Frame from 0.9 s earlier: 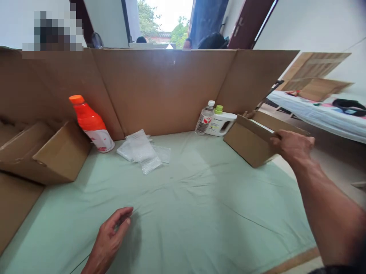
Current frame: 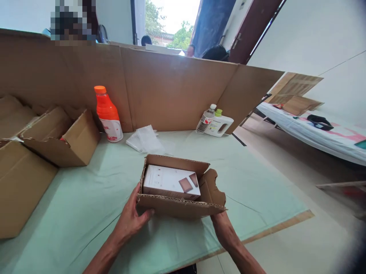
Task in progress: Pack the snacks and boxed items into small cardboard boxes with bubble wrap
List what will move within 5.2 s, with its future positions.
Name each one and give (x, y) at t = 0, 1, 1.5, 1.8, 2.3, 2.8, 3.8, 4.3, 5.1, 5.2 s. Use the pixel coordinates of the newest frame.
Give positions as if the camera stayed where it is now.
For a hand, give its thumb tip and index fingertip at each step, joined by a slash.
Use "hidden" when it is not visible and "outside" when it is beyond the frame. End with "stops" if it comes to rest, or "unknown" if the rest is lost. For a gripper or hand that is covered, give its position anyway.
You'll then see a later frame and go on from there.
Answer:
small cardboard box with white boxed item: (178, 190) (141, 180) (121, 175) (127, 166) (129, 157) stops
long bubble wrap sheet: (149, 140) (167, 149) (179, 185) (179, 185) (179, 185) (179, 185) (179, 185) (139, 229) (143, 227) (143, 227)
bubble wrap sheet: hidden (149, 137) (149, 137) (148, 135) (167, 115) (195, 220) (175, 189) (172, 180) (142, 208) (142, 207)
right hand: (208, 198)/(197, 189) (175, 154)/(176, 158) (178, 158)/(176, 160) (158, 135)/(153, 132) (185, 116)/(181, 118) (228, 230)/(226, 241) (166, 163)/(163, 158) (176, 172)/(176, 172) (143, 184)/(143, 172) (143, 183)/(143, 172)

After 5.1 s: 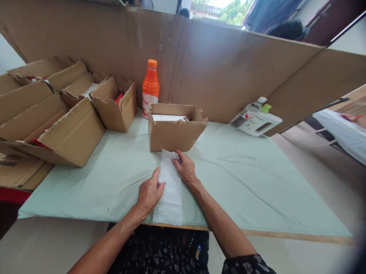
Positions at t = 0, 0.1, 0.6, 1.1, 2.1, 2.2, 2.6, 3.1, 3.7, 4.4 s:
long bubble wrap sheet: (169, 194) (169, 193) (170, 192) (171, 186) (169, 174) (170, 177) (169, 182) (169, 181) (161, 190) (171, 196)
bubble wrap sheet: (169, 179) (169, 178) (170, 178) (171, 174) (168, 169) (169, 172) (169, 179) (170, 180) hidden hidden
left hand: (161, 182)/(159, 168) (161, 181)/(160, 169) (163, 179)/(163, 168) (164, 192)/(173, 192) (160, 195)/(161, 181) (159, 203)/(163, 191) (158, 196)/(161, 187) (162, 189)/(164, 180) (160, 191)/(155, 178) (165, 205)/(166, 179)
right hand: (173, 160)/(174, 151) (173, 159)/(174, 151) (176, 158)/(178, 149) (182, 217)/(171, 211) (176, 204)/(169, 200) (175, 203)/(168, 201) (176, 207)/(172, 200) (174, 198)/(172, 190) (168, 195)/(164, 191) (173, 201)/(171, 188)

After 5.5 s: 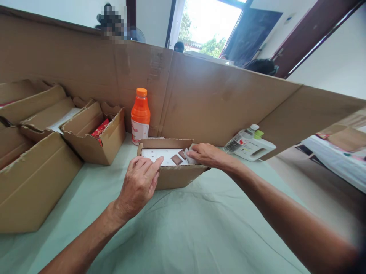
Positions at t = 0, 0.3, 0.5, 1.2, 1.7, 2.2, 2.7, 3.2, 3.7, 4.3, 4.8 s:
small cardboard box with white boxed item: (172, 164) (173, 165) (172, 164) (180, 186) (52, 192) (45, 184) stops
long bubble wrap sheet: (191, 156) (190, 158) (63, 154) (63, 154) (63, 154) (63, 154) (63, 154) (63, 154) (58, 139) (50, 119) (154, 149)
bubble wrap strip: hidden hidden hidden hidden (103, 126) (103, 126) (103, 126) (103, 126) (110, 119) (122, 106) (149, 132)
left hand: (156, 171)/(164, 158) (156, 171)/(164, 158) (147, 174)/(141, 153) (149, 207)/(139, 183) (55, 254)/(24, 240) (67, 240)/(43, 225) (72, 239)/(50, 223) outside/(33, 157) (82, 146)/(88, 147) (17, 115)/(20, 120) (13, 124)/(32, 128)
right hand: (189, 153)/(192, 157) (189, 159)/(190, 160) (208, 154)/(204, 156) (199, 197)/(201, 195) (104, 175)/(103, 162) (87, 218)/(87, 198) (77, 270)/(71, 245) (83, 157)/(83, 160) (98, 131)/(100, 130) (126, 98)/(133, 101) (99, 99)/(98, 101)

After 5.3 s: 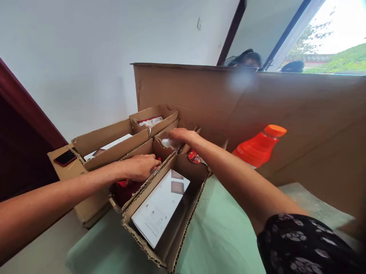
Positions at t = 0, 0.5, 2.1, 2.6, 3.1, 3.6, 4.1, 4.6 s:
folded bubble wrap piece: hidden (159, 146) hidden (249, 235) (249, 235) (249, 235) (270, 226) (291, 234)
square bubble wrap pad: (170, 142) (298, 169) hidden (298, 226) hidden hidden hidden hidden
crumpled bubble wrap piece: (151, 122) hidden (149, 123) (210, 119) (302, 213) (335, 232) hidden hidden
bubble wrap piece: hidden hidden hidden hidden hidden (303, 222) (278, 203) (286, 203)
left hand: (157, 174)/(159, 175) (176, 146)/(169, 137) (147, 139)/(144, 138) unknown
right hand: (175, 146)/(171, 143) (340, 183)/(339, 185) (142, 126)/(146, 123) (226, 125)/(215, 117) (361, 247)/(334, 226) outside (289, 256)/(283, 237) (297, 259)/(294, 248)

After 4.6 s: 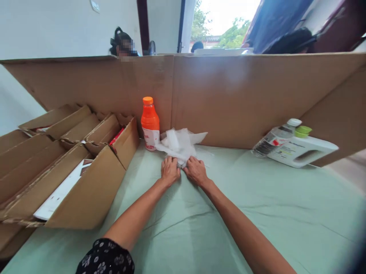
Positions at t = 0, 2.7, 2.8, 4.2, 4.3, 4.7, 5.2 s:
small cardboard box with white boxed item: (69, 190) (187, 206) (187, 207) (191, 169) stops
folded bubble wrap piece: (181, 158) (177, 160) (180, 161) (191, 236) (174, 245) (168, 244) outside
left hand: (178, 170)/(177, 163) (147, 233)/(144, 214) (147, 233)/(144, 214) (157, 230)/(153, 210) (151, 233)/(146, 213) (159, 240)/(160, 216) outside
right hand: (185, 169)/(186, 164) (183, 163)/(186, 163) (186, 162)/(189, 163) outside/(216, 259) (223, 269)/(220, 255) (181, 241)/(178, 240) (170, 253)/(165, 233)

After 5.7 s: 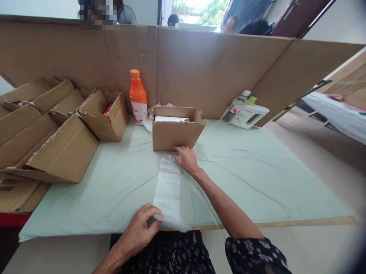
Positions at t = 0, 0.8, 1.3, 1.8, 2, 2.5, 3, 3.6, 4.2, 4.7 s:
small cardboard box with white boxed item: (177, 129) (177, 129) (177, 129) (177, 129) (177, 129) (177, 129) (177, 129) (179, 127) (179, 127) (179, 149)
folded bubble wrap piece: (169, 192) (163, 187) (163, 187) (165, 185) (160, 196) (157, 185) (172, 187) (198, 119) stops
left hand: (157, 221)/(162, 223) (152, 217)/(159, 205) (155, 210)/(160, 200) (149, 198)/(143, 186) (155, 197)/(151, 187) (157, 192)/(156, 179) (167, 190)/(168, 175) (164, 128)/(169, 119) (155, 135)/(142, 119) (161, 156)/(154, 147)
right hand: (175, 154)/(174, 150) (170, 210)/(164, 208) (169, 206)/(164, 201) (166, 195)/(163, 189) (165, 200)/(164, 197) (156, 195)/(156, 184) (177, 183)/(176, 177) (201, 118)/(202, 118) (211, 125)/(210, 124) (198, 162)/(199, 158)

